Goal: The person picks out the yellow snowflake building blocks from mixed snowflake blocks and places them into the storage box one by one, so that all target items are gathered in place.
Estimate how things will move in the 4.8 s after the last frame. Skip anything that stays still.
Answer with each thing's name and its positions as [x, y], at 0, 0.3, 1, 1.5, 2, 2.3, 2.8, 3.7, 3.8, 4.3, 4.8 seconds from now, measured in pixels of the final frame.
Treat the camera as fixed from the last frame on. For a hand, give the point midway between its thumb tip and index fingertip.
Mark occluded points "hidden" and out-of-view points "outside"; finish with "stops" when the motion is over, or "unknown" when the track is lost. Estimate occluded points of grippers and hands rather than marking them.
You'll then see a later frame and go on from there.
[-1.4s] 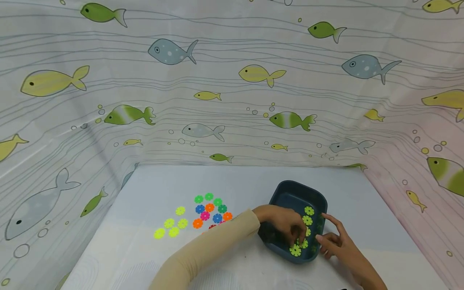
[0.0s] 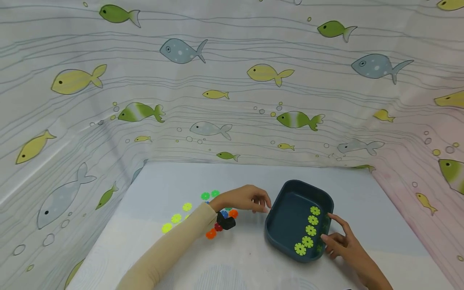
yellow snowflake block: [187, 207] [187, 207] [187, 207] [187, 207] [187, 207] [186, 207] [187, 207] [194, 204] [196, 203] [207, 199] [219, 199]
left hand: [264, 211] [245, 208] [212, 199] [192, 201] [182, 207] [181, 208] [181, 206] [190, 204] [192, 204] [203, 200] [215, 200]

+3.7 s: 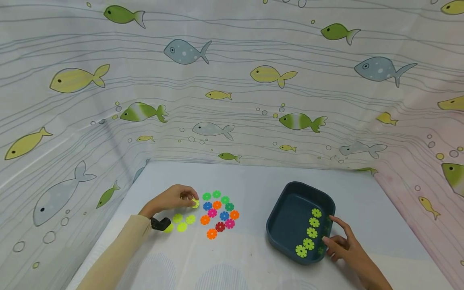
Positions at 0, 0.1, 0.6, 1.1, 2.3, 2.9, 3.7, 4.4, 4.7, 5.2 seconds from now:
yellow snowflake block: [195, 203] [197, 202] [209, 199] [221, 199] [248, 197] [263, 197] [289, 199] [303, 202] [307, 203] [313, 207]
left hand: [192, 204] [194, 204] [205, 200] [217, 200] [244, 198] [260, 199] [285, 200] [300, 203] [305, 204] [310, 207]

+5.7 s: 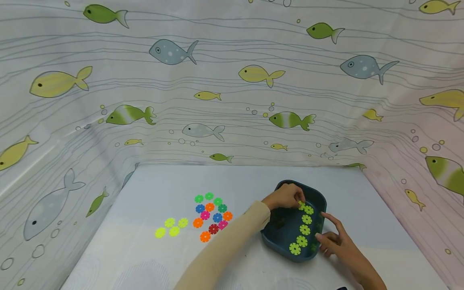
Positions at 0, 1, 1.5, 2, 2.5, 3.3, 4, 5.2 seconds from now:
left hand: [299, 206] [298, 208] [302, 206] [300, 204] [289, 202] [262, 202] [231, 207] [179, 215]

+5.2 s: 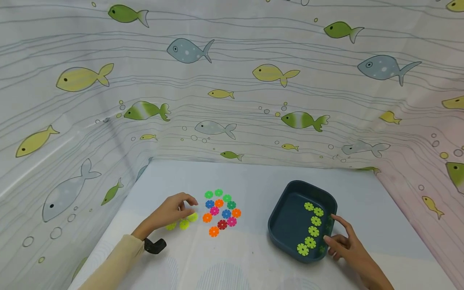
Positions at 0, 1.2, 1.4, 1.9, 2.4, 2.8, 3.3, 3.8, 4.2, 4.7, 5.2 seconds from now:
yellow snowflake block: hidden [180, 215] [180, 216] [181, 215] [187, 210] [192, 207] [198, 203] [206, 201] [213, 199] [225, 199] [235, 200]
left hand: [190, 209] [176, 217] [176, 218] [178, 214] [183, 211] [187, 208] [195, 205] [203, 202] [209, 201] [220, 201] [231, 202]

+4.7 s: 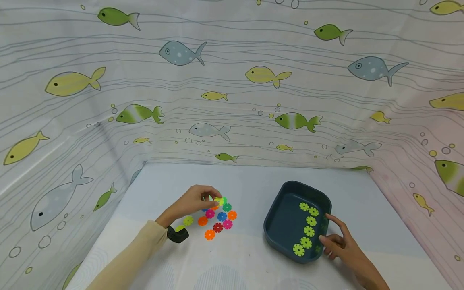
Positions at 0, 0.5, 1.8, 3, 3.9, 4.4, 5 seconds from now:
yellow snowflake block: [220, 201] [230, 202] [251, 202] [279, 205] [300, 212] [305, 215] [302, 215]
left hand: [215, 203] [225, 204] [248, 203] [276, 207] [298, 213] [303, 216] [300, 216]

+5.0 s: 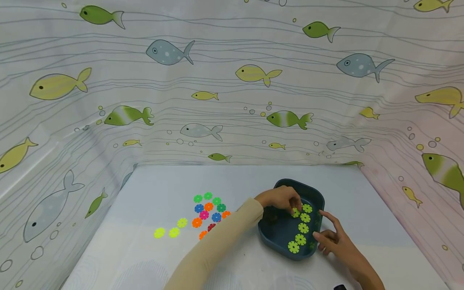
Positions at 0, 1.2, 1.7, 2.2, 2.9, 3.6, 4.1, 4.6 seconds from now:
left hand: [294, 214] [293, 214] [295, 210] [290, 204] [272, 204] [254, 206] [235, 207] [216, 209]

